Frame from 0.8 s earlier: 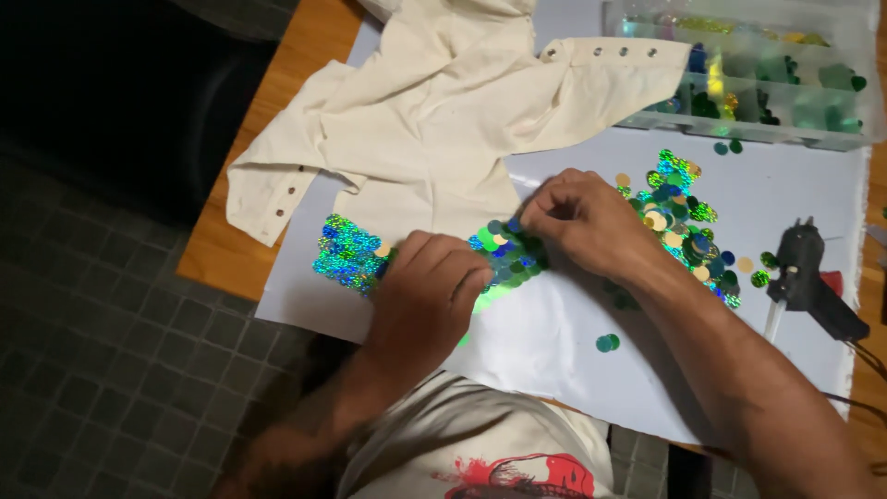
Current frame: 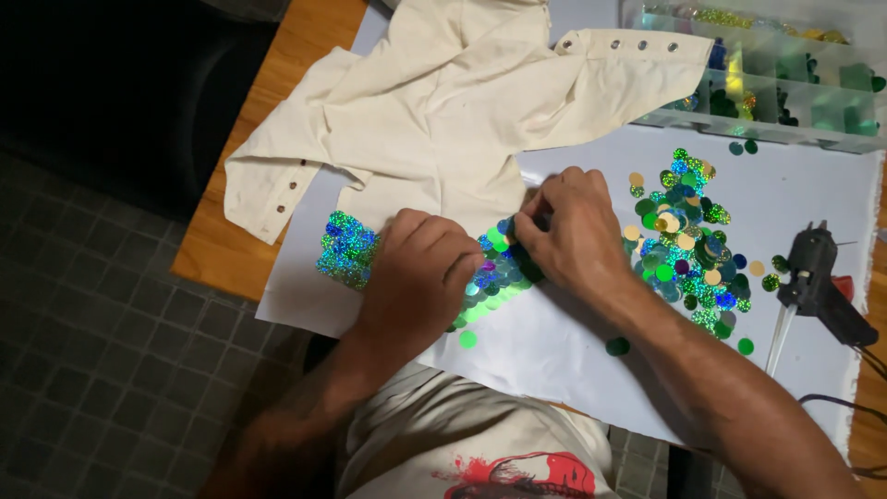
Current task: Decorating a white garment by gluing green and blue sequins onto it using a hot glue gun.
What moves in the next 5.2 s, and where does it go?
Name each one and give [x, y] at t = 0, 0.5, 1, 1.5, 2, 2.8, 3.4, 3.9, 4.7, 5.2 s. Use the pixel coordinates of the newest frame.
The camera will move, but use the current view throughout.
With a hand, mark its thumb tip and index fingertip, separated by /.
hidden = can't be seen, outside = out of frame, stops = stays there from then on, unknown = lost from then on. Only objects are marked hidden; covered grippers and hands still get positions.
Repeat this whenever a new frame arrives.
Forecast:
round green sequin: [514, 222] [515, 222] [513, 218] [513, 218] [515, 226] [537, 216] [519, 216] [521, 215] hidden hidden
left hand: [485, 251]/[476, 258] [462, 244]/[456, 248] [459, 238]/[453, 243] [457, 232]/[456, 242] [491, 229]/[504, 223] [489, 204]/[509, 188] [476, 211]/[499, 192] [472, 217]/[502, 218] [472, 223]/[515, 215] [444, 229]/[515, 212]
right hand: [519, 220]/[536, 221] [539, 248]/[521, 236] [532, 240]/[509, 227] [528, 239]/[509, 227] [526, 245]/[526, 232] [547, 208]/[547, 211] [526, 213]/[536, 211] [570, 185]/[596, 184] [651, 259]/[674, 270] [818, 330]/[831, 283]

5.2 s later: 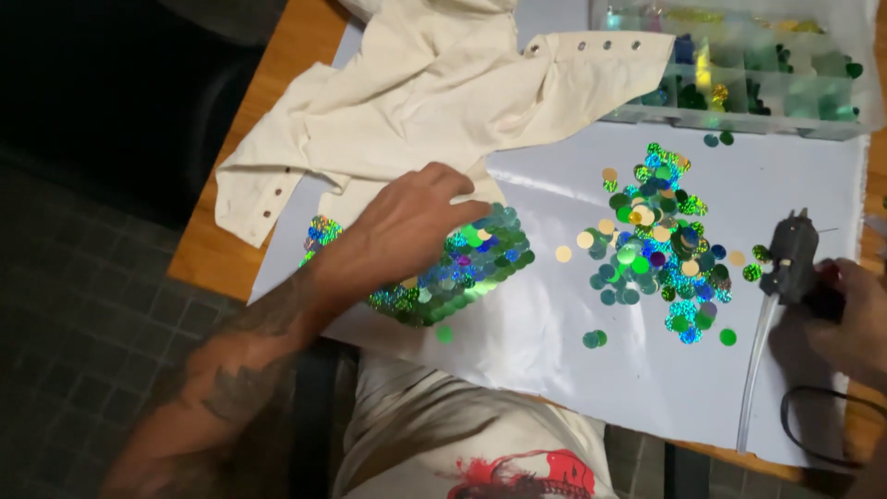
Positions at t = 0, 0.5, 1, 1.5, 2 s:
black hot glue gun: [800, 266] [814, 236] [558, 201] [546, 197] [544, 201]
left hand: [419, 227]/[486, 208] [424, 221]/[489, 207] [441, 210]/[476, 205] stops
right hand: [810, 317]/[821, 269] [800, 267]/[806, 241] [538, 207]/[587, 273] [536, 203]/[589, 270] [530, 210]/[581, 263]

